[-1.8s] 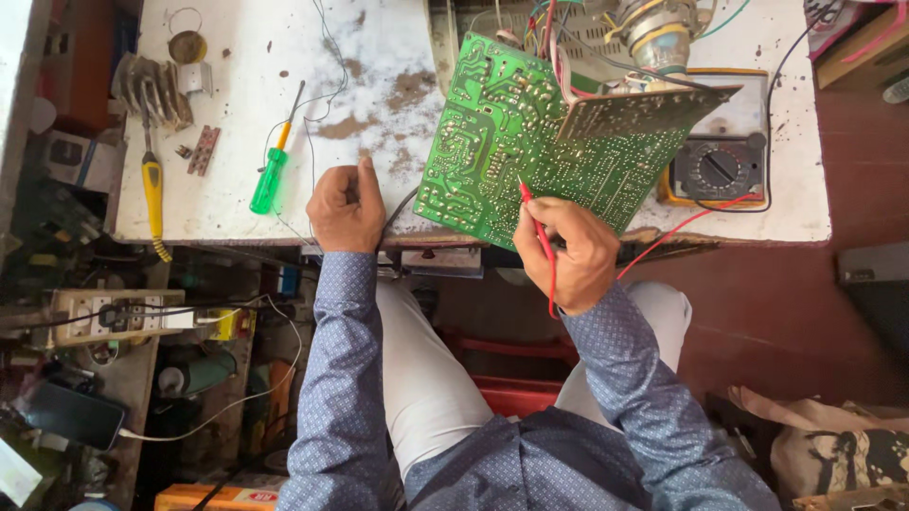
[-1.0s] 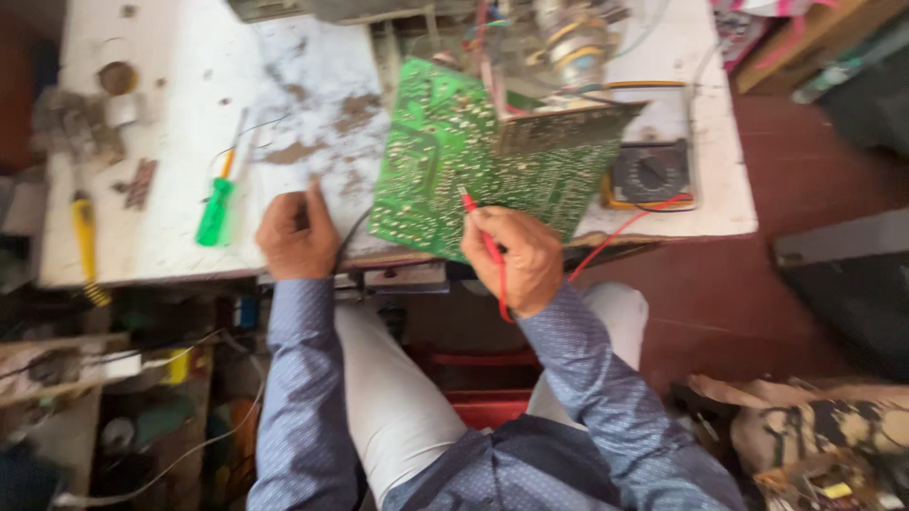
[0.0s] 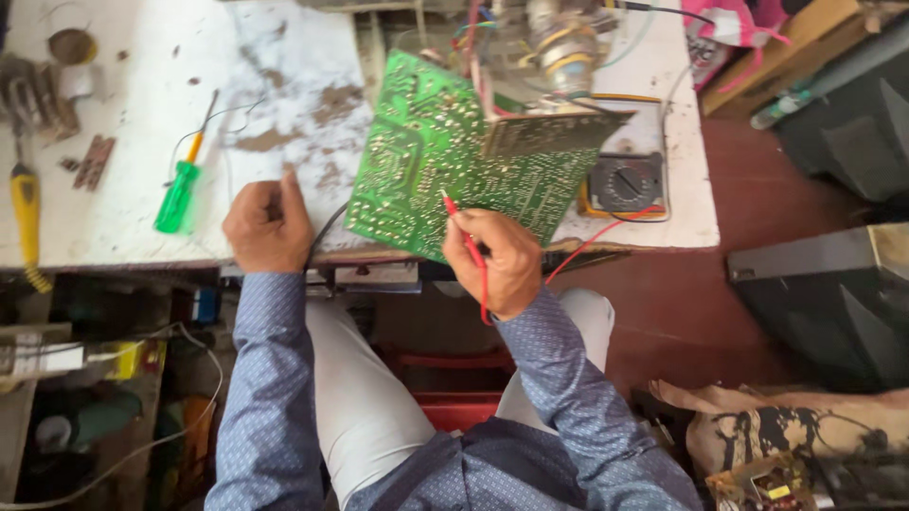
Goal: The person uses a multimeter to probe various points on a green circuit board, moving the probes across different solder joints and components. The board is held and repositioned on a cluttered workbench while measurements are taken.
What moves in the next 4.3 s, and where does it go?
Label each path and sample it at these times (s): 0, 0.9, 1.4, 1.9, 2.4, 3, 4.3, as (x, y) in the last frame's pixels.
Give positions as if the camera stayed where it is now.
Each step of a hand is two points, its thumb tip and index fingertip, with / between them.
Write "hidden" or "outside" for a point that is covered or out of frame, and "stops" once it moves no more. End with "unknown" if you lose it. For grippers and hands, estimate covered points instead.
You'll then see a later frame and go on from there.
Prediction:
red multimeter probe: (464, 233) (464, 237) (465, 237) (464, 235) (462, 233) (462, 234) (486, 245)
right hand: (450, 226)/(461, 216) (450, 227)/(461, 222) (450, 230)/(463, 223) (448, 229)/(464, 223) (447, 230)/(463, 223) (447, 228)/(460, 223) (475, 238)/(485, 230)

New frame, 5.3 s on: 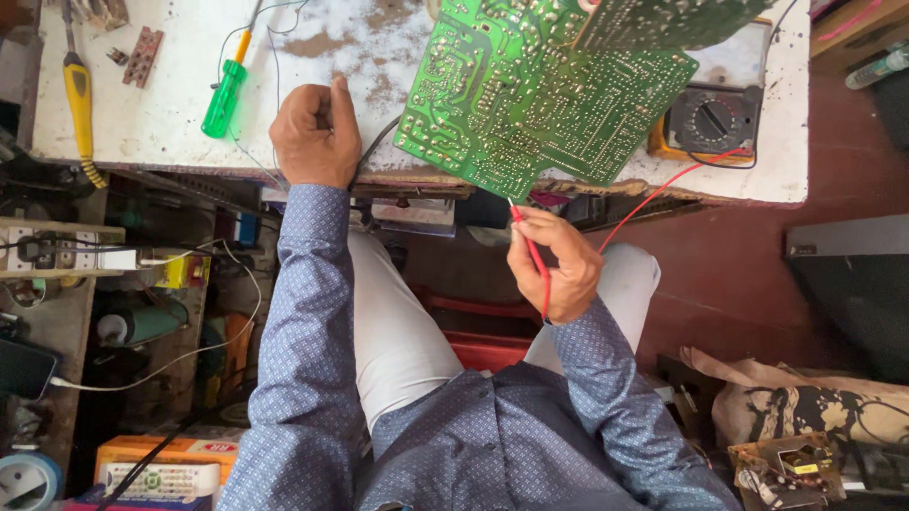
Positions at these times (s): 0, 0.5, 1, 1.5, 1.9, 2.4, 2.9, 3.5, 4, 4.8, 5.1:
red multimeter probe: (528, 240) (530, 243) (523, 242) (524, 239) (523, 238) (523, 242) (523, 239) (739, 141) (696, 193) (527, 240) (527, 237)
right hand: (516, 229)/(527, 224) (517, 229)/(526, 225) (512, 229)/(523, 229) (512, 223)/(522, 223) (511, 224)/(522, 223) (510, 231)/(521, 225) (510, 228)/(521, 226) (705, 134)/(716, 122) (686, 177)/(684, 157) (512, 220)/(526, 221) (513, 219)/(524, 220)

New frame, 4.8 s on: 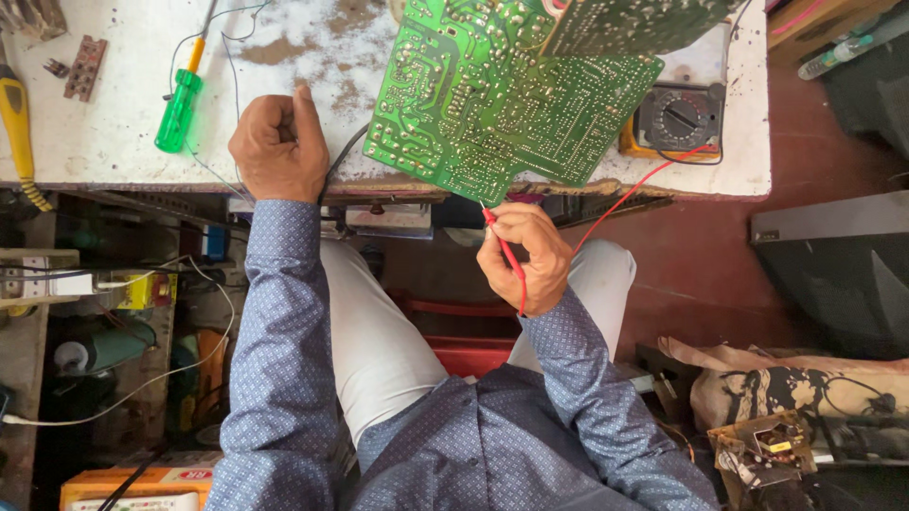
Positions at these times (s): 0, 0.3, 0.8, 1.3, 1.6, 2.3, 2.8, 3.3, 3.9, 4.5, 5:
right hand: (488, 226)/(503, 227) (489, 225)/(500, 226) (491, 228)/(504, 232) (492, 223)/(508, 224) (495, 221)/(508, 221) (495, 226)/(509, 226) (498, 223)/(512, 223) (501, 221)/(515, 223) (499, 222)/(514, 224) (504, 224)/(517, 225) (508, 223)/(522, 223)

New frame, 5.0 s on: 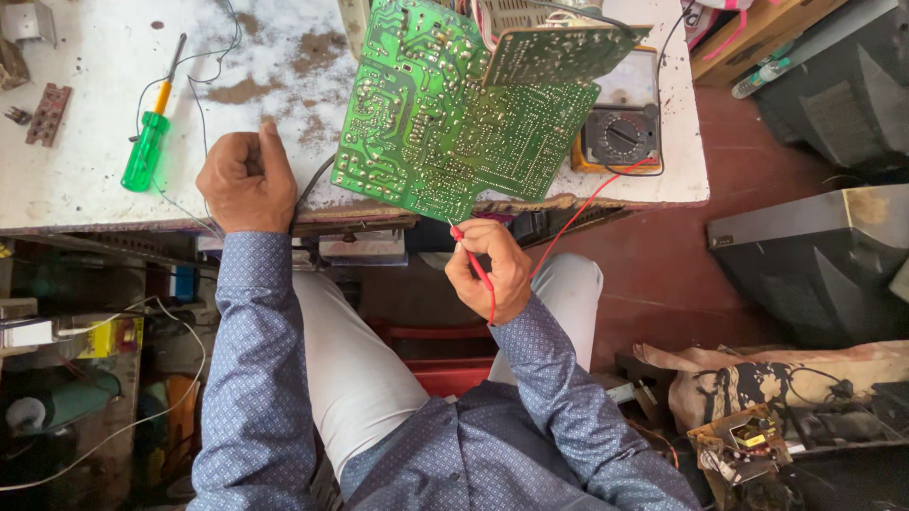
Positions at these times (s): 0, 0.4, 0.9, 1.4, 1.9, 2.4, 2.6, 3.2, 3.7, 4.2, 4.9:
red multimeter probe: (472, 258) (474, 259) (473, 257) (492, 246) (491, 222) (483, 218) (482, 218) (481, 222) (481, 217) (503, 226) (521, 253)
left hand: (267, 126)/(262, 158) (268, 135)/(265, 164) (267, 137)/(267, 165) (236, 133)/(240, 164) (421, 241)/(425, 234) (429, 218)/(438, 216) (429, 217)/(438, 217) (430, 212)/(440, 214) (429, 211)/(439, 214) (427, 211)/(439, 210) (426, 213)/(441, 219)
right hand: (459, 242)/(471, 241) (462, 243)/(473, 241) (462, 242)/(476, 243) (475, 235)/(482, 228) (474, 215)/(476, 214) (469, 210)/(470, 212) (468, 212)/(468, 214) (464, 217)/(463, 217) (463, 211)/(464, 214) (491, 216)/(494, 207) (505, 243)/(510, 235)

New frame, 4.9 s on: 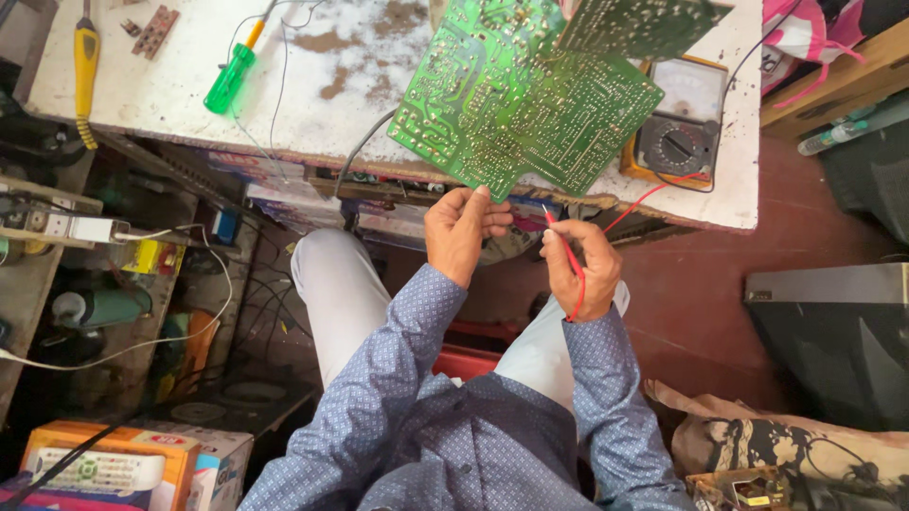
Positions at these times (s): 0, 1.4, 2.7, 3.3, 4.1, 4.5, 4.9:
red multimeter probe: (564, 244) (546, 249) (636, 199) (625, 193) stops
large green circuit board: (517, 94) (520, 89) (532, 103) (526, 102) (526, 108) stops
left hand: (480, 189)/(492, 198) (485, 209)/(493, 213) (483, 209)/(485, 218) (486, 213)/(486, 220) stops
right hand: (550, 231)/(557, 225) (535, 244)/(544, 234) (613, 171)/(633, 146) (573, 159)/(615, 157) (569, 157)/(617, 173) (566, 165)/(611, 172) (579, 173)/(604, 157)

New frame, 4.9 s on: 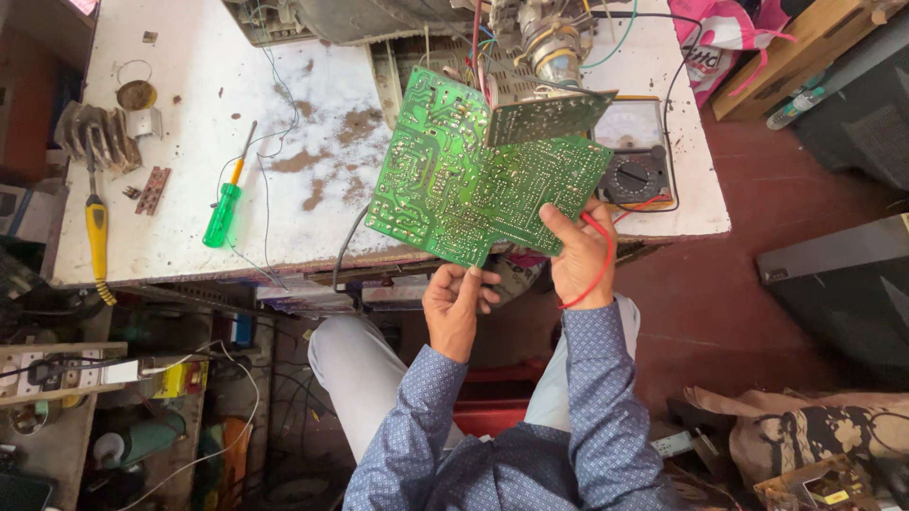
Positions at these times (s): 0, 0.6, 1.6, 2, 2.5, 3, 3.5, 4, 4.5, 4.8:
red multimeter probe: (589, 220) (589, 225) (586, 225) (591, 221) (589, 222) (593, 232) (592, 229) (586, 231) (562, 215) (599, 181)
left hand: (473, 270)/(476, 274) (475, 271)/(478, 274) (475, 273)/(479, 278) (490, 281)/(483, 285) (509, 256)/(490, 207) (502, 263)/(490, 207) (464, 234)/(447, 195) (389, 85)/(399, 81) (396, 97)/(394, 82) (377, 103)/(377, 93)
right hand: (547, 212)/(564, 191) (542, 209)/(550, 182) (541, 209)/(549, 183) (542, 205)/(557, 182) (536, 206)/(555, 186) (539, 212)/(564, 201) (543, 212)/(562, 199) (526, 214)/(555, 195) (499, 191)/(568, 159) (482, 187)/(584, 147)

